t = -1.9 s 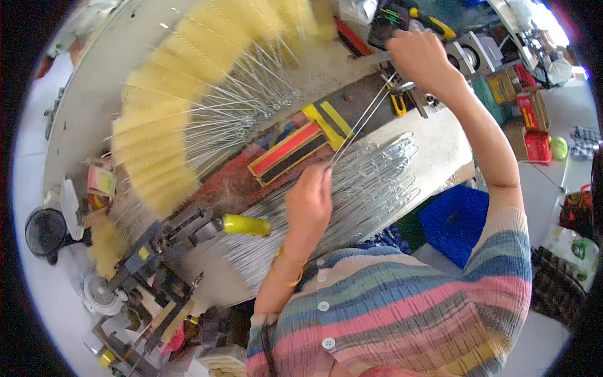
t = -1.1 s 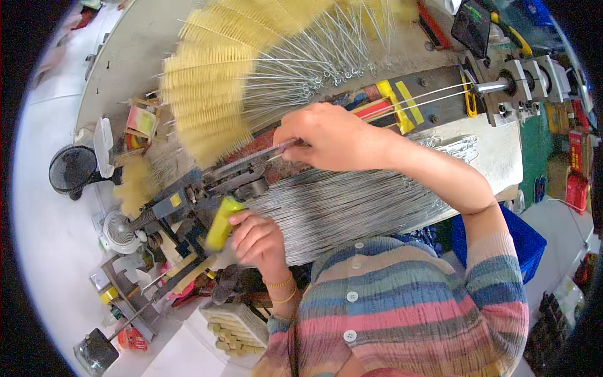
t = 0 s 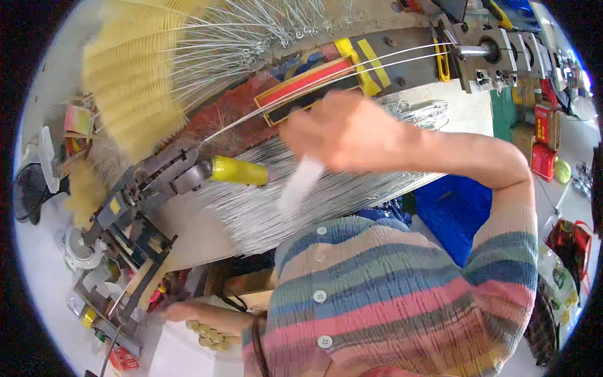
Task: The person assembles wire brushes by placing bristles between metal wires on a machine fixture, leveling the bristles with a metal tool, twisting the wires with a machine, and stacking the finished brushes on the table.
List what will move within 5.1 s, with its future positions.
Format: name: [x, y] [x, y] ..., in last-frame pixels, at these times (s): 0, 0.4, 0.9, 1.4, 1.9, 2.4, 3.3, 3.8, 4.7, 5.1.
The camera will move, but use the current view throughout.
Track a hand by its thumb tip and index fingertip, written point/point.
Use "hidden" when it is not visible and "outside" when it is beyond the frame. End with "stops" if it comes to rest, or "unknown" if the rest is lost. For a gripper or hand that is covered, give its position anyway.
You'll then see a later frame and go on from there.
wooden tray with red and black stripes: [309, 90] [324, 91] [311, 63] [331, 50] [304, 104] [273, 101] [255, 109] [256, 108] hidden hidden
flat metal leveling blade: [301, 185] [328, 88] [347, 32] [378, 27] [330, 87] [310, 16] [269, 96] [269, 105] [286, 102] [288, 103]
bunch of yellow bristles: hidden [178, 243] [319, 98] [360, 117] [257, 108] [263, 112] [266, 115] [269, 114] hidden hidden
left hand: [172, 302]/[162, 306] [172, 244]/[183, 237] [299, 128]/[306, 139] [349, 124]/[358, 153] [258, 126]/[290, 111] [288, 137]/[280, 87] [287, 142]/[256, 83] [190, 169]/[239, 89] unknown
right hand: [306, 134]/[292, 118] [366, 81]/[354, 68] [369, 33]/[358, 25] [388, 32]/[378, 24] [342, 70]/[320, 60] [345, 39]/[335, 26] [334, 86]/[304, 73] [333, 90]/[304, 75] [360, 92]/[321, 76] [358, 101]/[316, 82]

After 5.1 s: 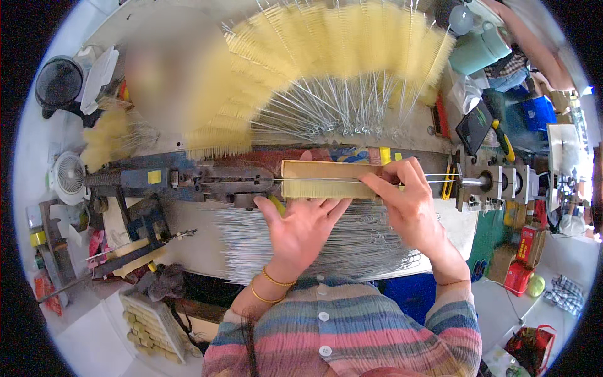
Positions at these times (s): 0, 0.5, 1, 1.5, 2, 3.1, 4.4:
wooden tray with red and black stripes: hidden [332, 178] [336, 178] [339, 181] [352, 178] stops
flat metal leveling blade: [339, 180] [356, 178] [369, 204] [385, 170] [353, 240] [327, 98] [461, 201]
right hand: [384, 198]/[366, 175] [404, 196]/[388, 177] [393, 223]/[388, 203] [400, 228]/[399, 186] [365, 227]/[366, 213] [360, 126]/[355, 95] [458, 155]/[458, 153]

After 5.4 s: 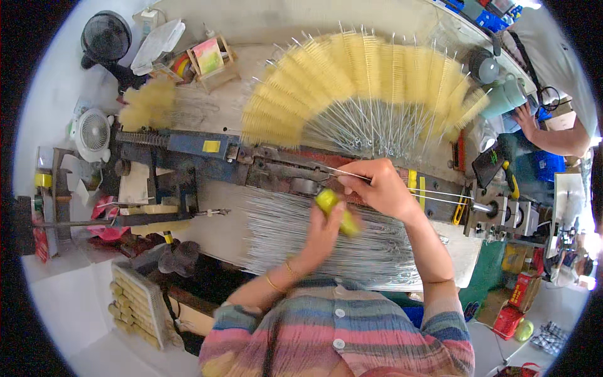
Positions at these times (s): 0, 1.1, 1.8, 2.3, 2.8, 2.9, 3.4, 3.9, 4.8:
wooden tray with red and black stripes: hidden [390, 190] [405, 175] [372, 185] [373, 184] stops
flat metal leveling blade: [347, 173] [405, 189] [424, 169] [407, 169] [368, 190] [379, 186] [387, 188] [388, 185] [404, 203]
yellow clamp lever handle: [337, 212] [320, 203] stops
folded metal brush wire: [415, 191] [399, 185] stops
bunch of yellow bristles: hidden [215, 212] [403, 203] [359, 181] [355, 179] [359, 181] [377, 185] [376, 184] [381, 182]
left hand: [332, 199]/[335, 195] [171, 250]/[173, 246] [380, 213]/[371, 224] [361, 199]/[376, 200] [353, 212]/[370, 191] [356, 211]/[370, 190] [339, 196]/[368, 179] [303, 180]/[358, 171] [332, 180]/[358, 166]
right hand: [350, 183]/[342, 173] [422, 199]/[416, 182] [437, 180]/[438, 175] [412, 180]/[408, 172] [400, 200]/[403, 182] [406, 197]/[410, 183] [406, 204]/[402, 188] [420, 196]/[416, 183] [422, 233]/[423, 213]

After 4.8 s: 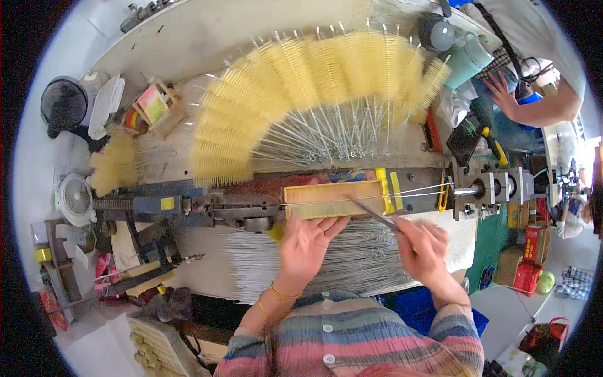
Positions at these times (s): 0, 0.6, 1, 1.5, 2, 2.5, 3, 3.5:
flat metal leveling blade: [370, 212] [391, 188] [371, 236] [366, 250] [398, 232] [377, 196] [390, 228] [400, 232]
yellow clamp lever handle: [276, 232] [276, 232] [276, 232] [276, 232] [338, 239] [286, 239] stops
folded metal brush wire: [369, 198] [369, 198] [369, 198] [369, 198] [369, 198] [385, 179] hidden hidden
bunch of yellow bristles: [333, 203] [344, 204] [344, 204] [344, 204] [344, 204] [354, 181] hidden hidden
left hand: [285, 209]/[314, 183] [314, 201]/[320, 182] [314, 275]/[314, 263] [217, 289]/[211, 276] [208, 303]/[201, 301] [256, 284]/[258, 281] [341, 253]/[336, 243] [344, 266]/[336, 244]
right hand: [399, 238]/[393, 221] [406, 230]/[407, 202] [372, 240]/[369, 229] [374, 239]/[370, 234] [365, 241]/[352, 219] [393, 185]/[385, 168] [401, 241]/[406, 236] [397, 242]/[401, 237]

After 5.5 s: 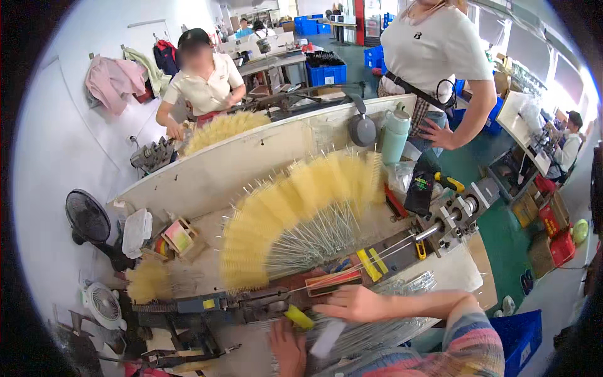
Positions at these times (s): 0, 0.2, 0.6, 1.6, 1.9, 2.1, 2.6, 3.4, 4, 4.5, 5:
wooden tray with red and black stripes: [334, 281] [335, 283] [337, 284] [354, 268] [347, 265] [344, 245] [355, 249] [328, 283] stops
flat metal leveling blade: [328, 337] [336, 277] [345, 277] [365, 268] [355, 249] [374, 232] [386, 224] [343, 259] [329, 286] [342, 282] [340, 284]
bunch of yellow bristles: hidden hidden hidden [232, 358] [358, 283] [321, 278] [338, 276] [321, 288] [323, 289] [329, 286] [329, 287]
left hand: [307, 331]/[298, 321] [294, 342]/[277, 327] outside [234, 355]/[243, 353] [344, 294]/[350, 304] [320, 282]/[335, 292] [339, 279]/[349, 287] [333, 304]/[332, 278] [336, 304]/[330, 277] [322, 302]/[327, 274] [284, 302]/[320, 273]
right hand: [333, 306]/[316, 298] [358, 277]/[350, 269] [362, 274]/[360, 268] [389, 269]/[384, 259] [371, 258]/[374, 253] [375, 240]/[373, 233] [379, 239]/[380, 237] [364, 269]/[358, 255] [354, 277]/[344, 273] [364, 273]/[356, 267] [364, 275]/[356, 268]

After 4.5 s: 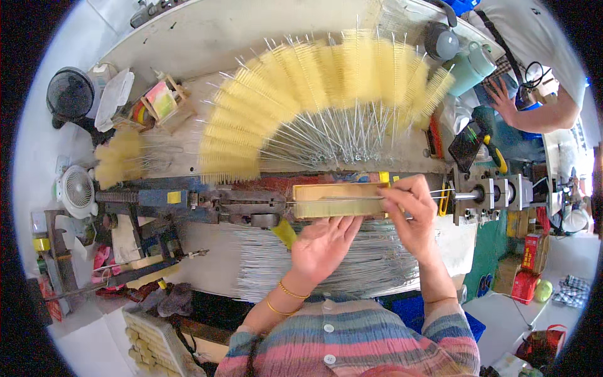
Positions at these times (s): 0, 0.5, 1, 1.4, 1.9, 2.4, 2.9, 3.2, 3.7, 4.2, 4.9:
wooden tray with red and black stripes: [340, 201] [344, 199] [347, 198] [343, 198] [349, 206] [376, 209] [376, 209] [376, 209] [376, 209] [355, 200] [349, 198]
flat metal leveling blade: [353, 205] [350, 206] [348, 205] [386, 211] [397, 193] [329, 248] [262, 292] [379, 194] [389, 241] [402, 234] [458, 219]
yellow clamp lever handle: [285, 233] [285, 233] [285, 233] [285, 233] [285, 233] [310, 235] [262, 233] [296, 235] stops
folded metal brush wire: [367, 197] [367, 197] [367, 197] [367, 197] [367, 197] [367, 197] [367, 197] [391, 173] hidden hidden hidden
bunch of yellow bristles: [336, 205] [335, 205] [335, 203] [334, 203] [336, 202] [336, 202] [336, 202] [354, 164] hidden hidden hidden
left hand: [323, 226]/[338, 187] [272, 210]/[328, 181] [312, 220]/[329, 180] [304, 197]/[310, 171] [316, 205]/[323, 188] [278, 250]/[273, 238] [194, 264]/[187, 259] [289, 222]/[286, 214] [343, 73]/[361, 57] [350, 232]/[356, 204] [358, 242]/[357, 237]
right hand: [383, 203]/[379, 193] [381, 206]/[378, 194] [384, 203]/[384, 190] [403, 250]/[408, 224] [410, 235]/[417, 207] [321, 242]/[317, 222] [280, 268]/[263, 251] [401, 186]/[398, 166] [400, 242]/[401, 227] [410, 246]/[414, 242] [447, 176]/[447, 172]

